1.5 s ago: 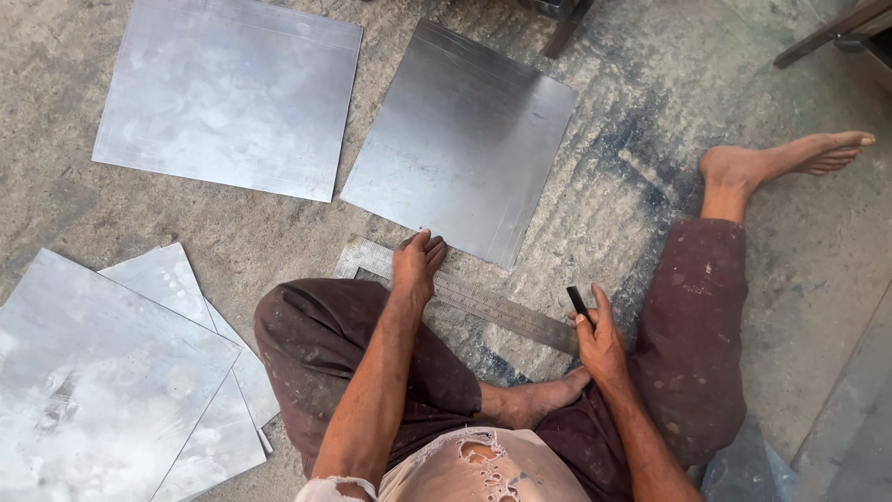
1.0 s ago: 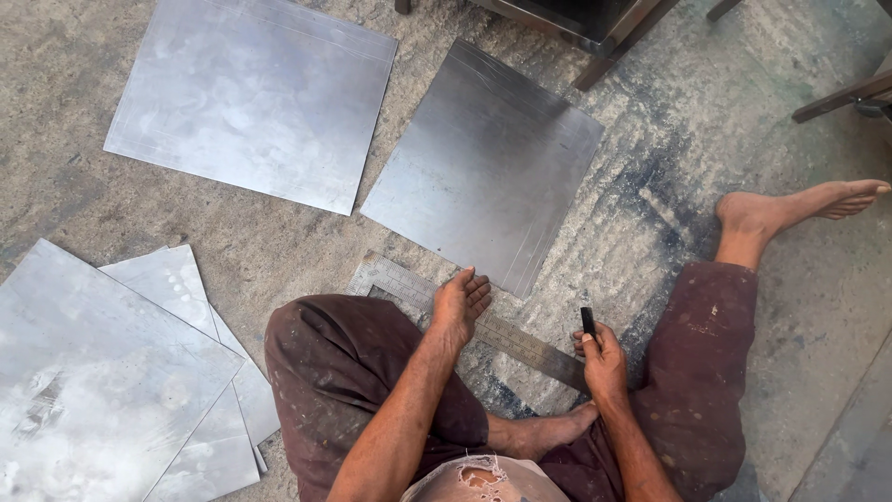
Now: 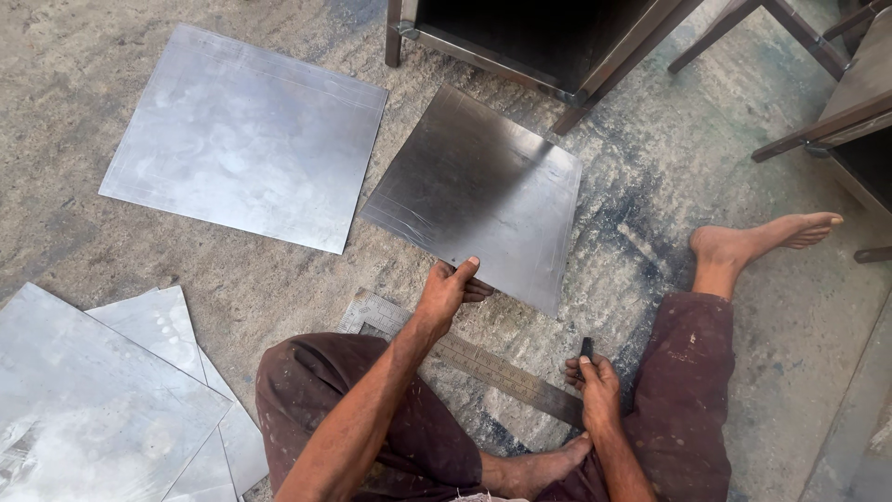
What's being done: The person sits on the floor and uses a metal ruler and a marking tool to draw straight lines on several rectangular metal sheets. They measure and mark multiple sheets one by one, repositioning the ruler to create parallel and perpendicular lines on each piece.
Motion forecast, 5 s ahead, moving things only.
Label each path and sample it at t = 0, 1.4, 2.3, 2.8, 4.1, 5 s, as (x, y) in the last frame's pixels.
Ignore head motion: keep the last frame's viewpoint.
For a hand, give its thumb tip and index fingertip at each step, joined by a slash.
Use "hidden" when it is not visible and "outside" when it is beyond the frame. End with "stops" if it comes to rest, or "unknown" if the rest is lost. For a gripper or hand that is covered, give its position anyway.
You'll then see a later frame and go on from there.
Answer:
dark scribed metal sheet: (477, 199) (475, 219) (480, 228) (472, 232) (481, 230) (480, 220)
small black marking tool: (587, 350) (484, 245) (475, 225) hidden (482, 273) (505, 253)
left hand: (473, 257)/(476, 271) (415, 223)/(395, 209) (426, 228)/(400, 213) (450, 244)/(423, 192) (454, 256)/(425, 201) (454, 247)/(429, 197)
right hand: (582, 349)/(576, 348) (482, 256)/(491, 237) (474, 238)/(481, 210) (475, 237)/(483, 209) (476, 280)/(490, 258) (507, 266)/(511, 240)

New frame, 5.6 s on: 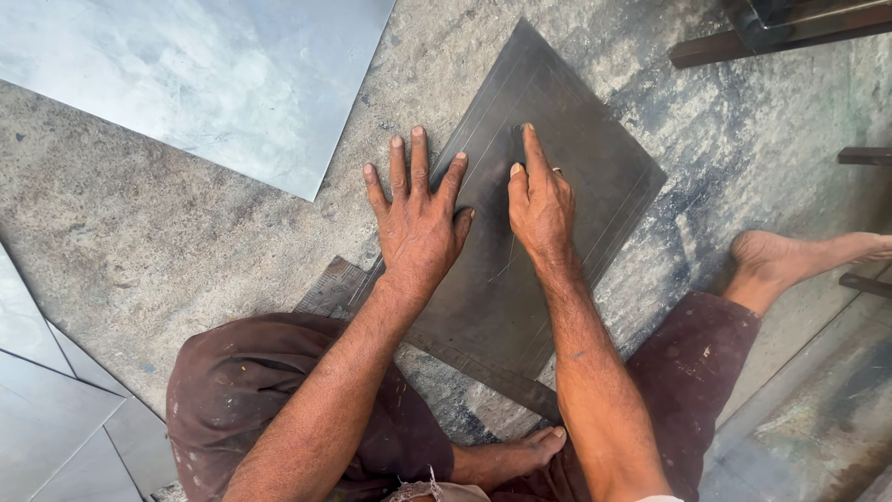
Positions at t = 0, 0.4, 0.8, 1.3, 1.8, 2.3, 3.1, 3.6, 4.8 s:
dark scribed metal sheet: (510, 216) (508, 216) (510, 214) (510, 211) (509, 215) (526, 240) (533, 275) (533, 276) (533, 262)
small black marking tool: (520, 146) (522, 167) (524, 135) (538, 140) (551, 190) (565, 352) (578, 364) (545, 225) (517, 210)
left hand: (471, 215)/(463, 156) (470, 217)/(462, 157) (474, 212)/(465, 152) (473, 216)/(464, 156) (470, 218)/(460, 159) (441, 249)/(410, 207) (469, 298)/(443, 281) (475, 278)/(449, 284) (455, 271)/(436, 290)
right hand: (515, 161)/(531, 118) (519, 187)/(528, 147) (529, 150)/(529, 106) (543, 157)/(543, 114) (537, 211)/(569, 179) (562, 361)/(565, 354) (571, 374)/(569, 365) (546, 221)/(546, 223) (517, 210)/(518, 216)

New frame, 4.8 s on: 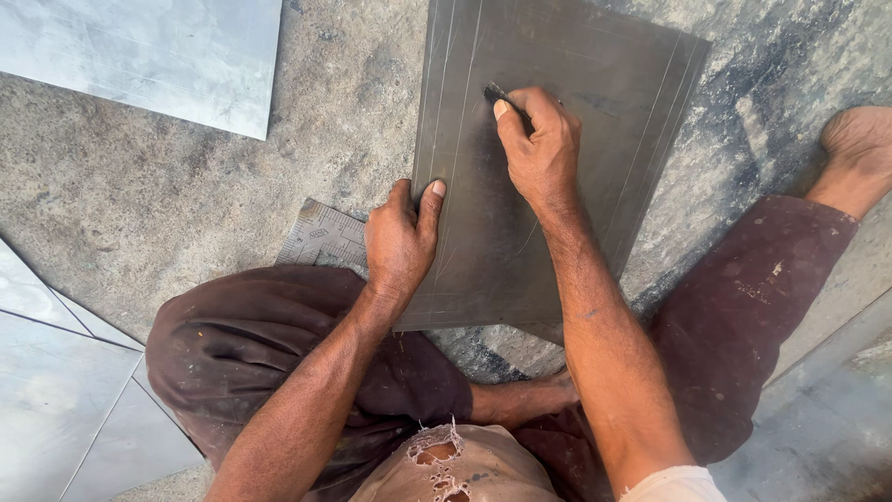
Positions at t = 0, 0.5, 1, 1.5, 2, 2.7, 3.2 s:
dark scribed metal sheet: (537, 167) (536, 168) (541, 163) (538, 173) (557, 293) outside outside
small black marking tool: (502, 100) (502, 98) (501, 89) (562, 102) (810, 388) (710, 413) outside
left hand: (439, 186)/(424, 212) (439, 186)/(423, 213) (442, 186)/(426, 208) (446, 181)/(425, 193) (404, 359)/(417, 305) (97, 312)/outside (221, 387)/(207, 356)
right hand: (501, 100)/(504, 108) (502, 94)/(505, 103) (499, 84)/(499, 90) (555, 93)/(552, 90) (801, 390)/(791, 392) (707, 413)/(704, 413) outside

